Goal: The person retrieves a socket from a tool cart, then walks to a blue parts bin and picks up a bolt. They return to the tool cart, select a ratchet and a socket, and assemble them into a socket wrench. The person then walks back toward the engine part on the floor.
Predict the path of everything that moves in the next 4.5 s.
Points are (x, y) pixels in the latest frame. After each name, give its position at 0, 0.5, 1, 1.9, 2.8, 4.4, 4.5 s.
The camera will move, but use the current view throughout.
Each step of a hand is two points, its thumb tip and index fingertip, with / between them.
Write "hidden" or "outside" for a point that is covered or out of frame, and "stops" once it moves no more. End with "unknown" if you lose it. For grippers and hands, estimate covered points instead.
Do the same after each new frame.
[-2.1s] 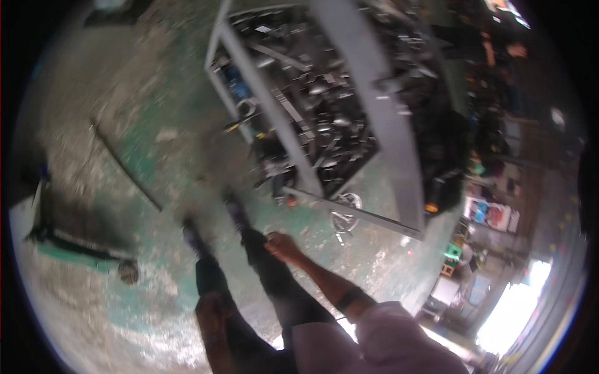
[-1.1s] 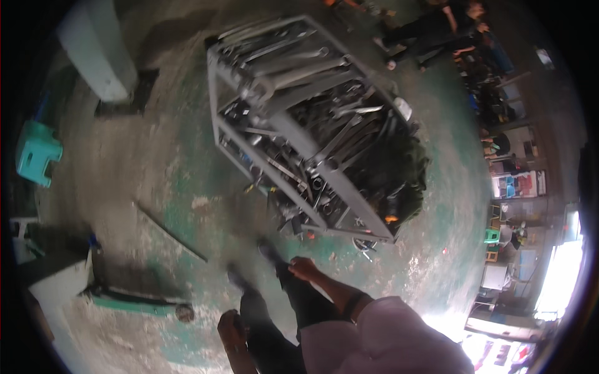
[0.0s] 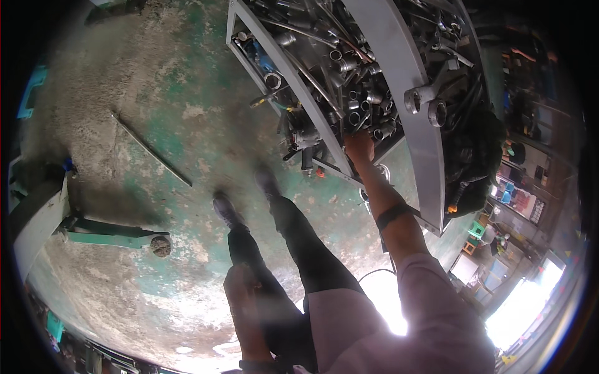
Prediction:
small chrome socket: hidden hidden (262, 243) (253, 250) (253, 253) (259, 250) (258, 251)
long steel extension bar: (363, 122) (359, 130) (306, 167) (278, 224) (279, 237) (283, 224) (283, 225)
left hand: (237, 267)/(245, 266) (239, 263)/(247, 264) (248, 248)/(259, 243) (245, 251)/(257, 250) (261, 263)/(260, 262) (273, 264)/(267, 262) (272, 263)/(266, 261)
right hand: (348, 133)/(355, 139) (352, 135)/(350, 138) (314, 155)/(304, 162) (270, 224)/(266, 227) (268, 250)/(260, 244) (278, 229)/(275, 229) (278, 229)/(275, 229)

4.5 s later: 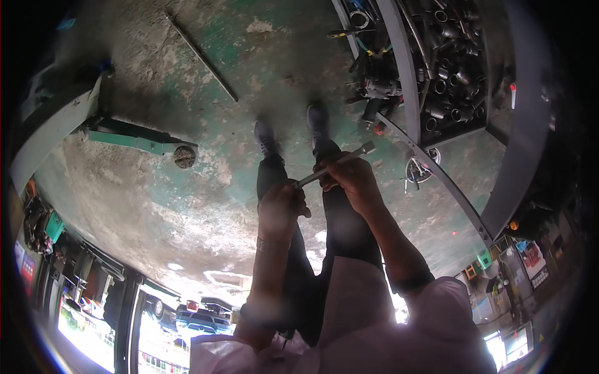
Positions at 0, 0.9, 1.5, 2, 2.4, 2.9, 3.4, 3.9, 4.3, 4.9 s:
long steel extension bar: (334, 165) (328, 167) (407, 130) hidden hidden hidden hidden hidden hidden hidden
left hand: (306, 205)/(299, 200) (284, 192)/(289, 204) (277, 189)/(278, 194) (274, 193)/(278, 191) (268, 196)/(269, 197) (212, 221)/(214, 219) (121, 179)/(126, 180) (113, 143)/(116, 145) (63, 86)/(69, 81) unknown
right hand: (329, 168)/(323, 167) (320, 172)/(312, 171) (412, 125)/(402, 125) (428, 122)/(430, 115) (415, 124)/(421, 112) (375, 134)/(375, 135) (371, 51)/(363, 53) outside unknown

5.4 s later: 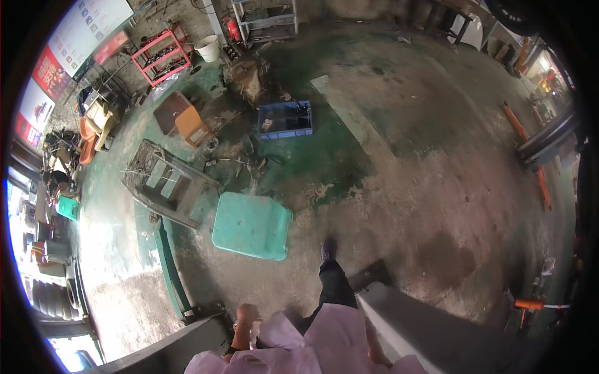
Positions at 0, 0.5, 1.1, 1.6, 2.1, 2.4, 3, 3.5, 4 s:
small chrome socket: hidden hidden hidden hidden (297, 138) (300, 140) (288, 127) (258, 99) (240, 68)
ratchet wrench: hidden hidden hidden (301, 103) (301, 103) (302, 106) (302, 100) (267, 80) (251, 62)
left hand: (255, 304)/(257, 306) (263, 249)/(265, 253) (248, 170)/(250, 173) (258, 141)/(260, 144) (295, 138)/(297, 139) (298, 140)/(300, 141) (286, 127)/(288, 128) (255, 98)/(259, 101) (237, 69)/(240, 68)
right hand: (355, 325)/(353, 327) (395, 218)/(395, 220) (378, 185)/(378, 187) (340, 116)/(345, 118) (304, 102)/(303, 99) (300, 107)/(301, 105) (309, 93)/(310, 95) (269, 81)/(270, 84) (258, 61)/(255, 64)

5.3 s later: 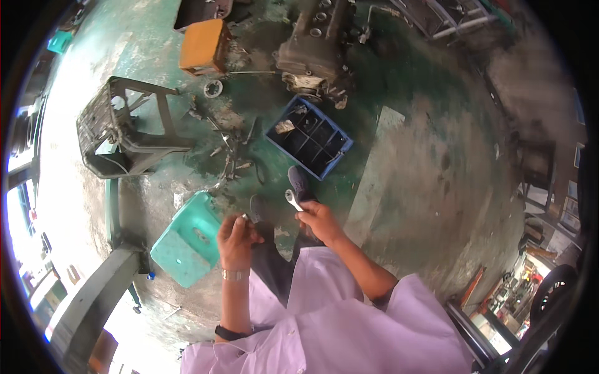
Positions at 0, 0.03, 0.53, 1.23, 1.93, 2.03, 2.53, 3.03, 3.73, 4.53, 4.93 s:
small chrome socket: (244, 217) (247, 217) (277, 215) (286, 223) (286, 220) (284, 219) (281, 214) (279, 211) stops
ratchet wrench: (297, 205) (302, 203) (343, 179) (339, 152) (342, 142) stops
short chrome extension with socket: hidden hidden hidden hidden hidden hidden (302, 109) (301, 111) (300, 112) (305, 119) (300, 124)
left hand: (240, 218)/(245, 215) (243, 218)/(247, 216) (274, 216)/(277, 216) (283, 223)/(285, 223) (282, 221)/(284, 221) (282, 219)/(284, 220) (278, 214)/(281, 214) (275, 211)/(279, 211) stops
right hand: (298, 217)/(295, 212) (303, 213)/(301, 208) (343, 182)/(343, 185) (341, 153)/(342, 151) (326, 128)/(328, 122) (315, 125)/(316, 121) (302, 117)/(302, 115) (299, 115)/(299, 111) (299, 114)/(299, 109) (303, 113)/(306, 117) (301, 120)/(303, 123)

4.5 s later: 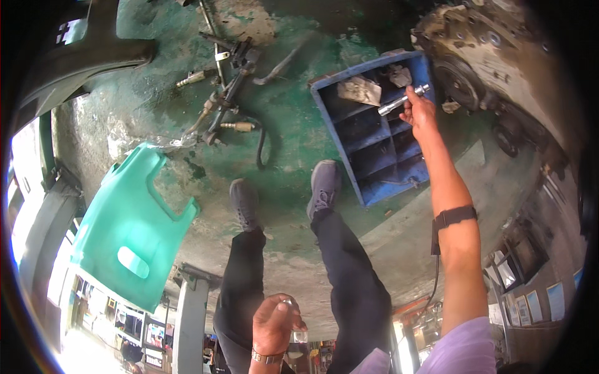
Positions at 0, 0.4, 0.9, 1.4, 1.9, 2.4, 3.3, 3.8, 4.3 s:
small chrome socket: (288, 302) (294, 299) (296, 339) hidden hidden hidden hidden hidden hidden
short chrome extension with socket: (403, 100) (386, 99) (388, 86) (388, 86) hidden hidden hidden hidden hidden
left hand: (283, 305)/(290, 299) (289, 302)/(296, 297) (289, 341)/(295, 335) (204, 349)/(206, 344) (190, 353)/(194, 350) (250, 365)/(253, 363) (222, 357)/(224, 356) (205, 346)/(206, 345) (172, 343)/(172, 342)
right hand: (407, 87)/(406, 96) (391, 93)/(391, 99) (379, 206)/(380, 202) (392, 292)/(390, 286) (413, 309)/(411, 311) (453, 260)/(451, 254) (204, 308)/(206, 301) (127, 292)/(129, 283) (68, 281)/(68, 274)

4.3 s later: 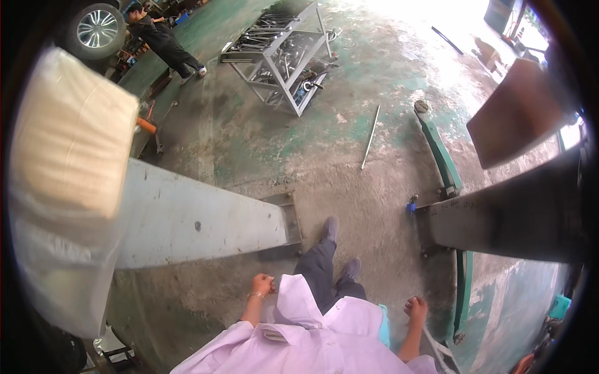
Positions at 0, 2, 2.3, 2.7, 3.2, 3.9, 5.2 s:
small chrome socket: hidden hidden (330, 70) (326, 55) hidden hidden hidden
left hand: (271, 277)/(271, 279) (325, 103)/(326, 106) (330, 70)/(330, 72) (325, 54)/(326, 56) (351, 68)/(353, 69) (415, 75)/(417, 76) (434, 97)/(436, 100)
right hand: (413, 300)/(413, 298) (434, 135)/(434, 139) (435, 114)/(437, 118) (428, 84)/(430, 88) (421, 44)/(421, 47) (398, 26)/(399, 28) (396, 28)/(395, 29)

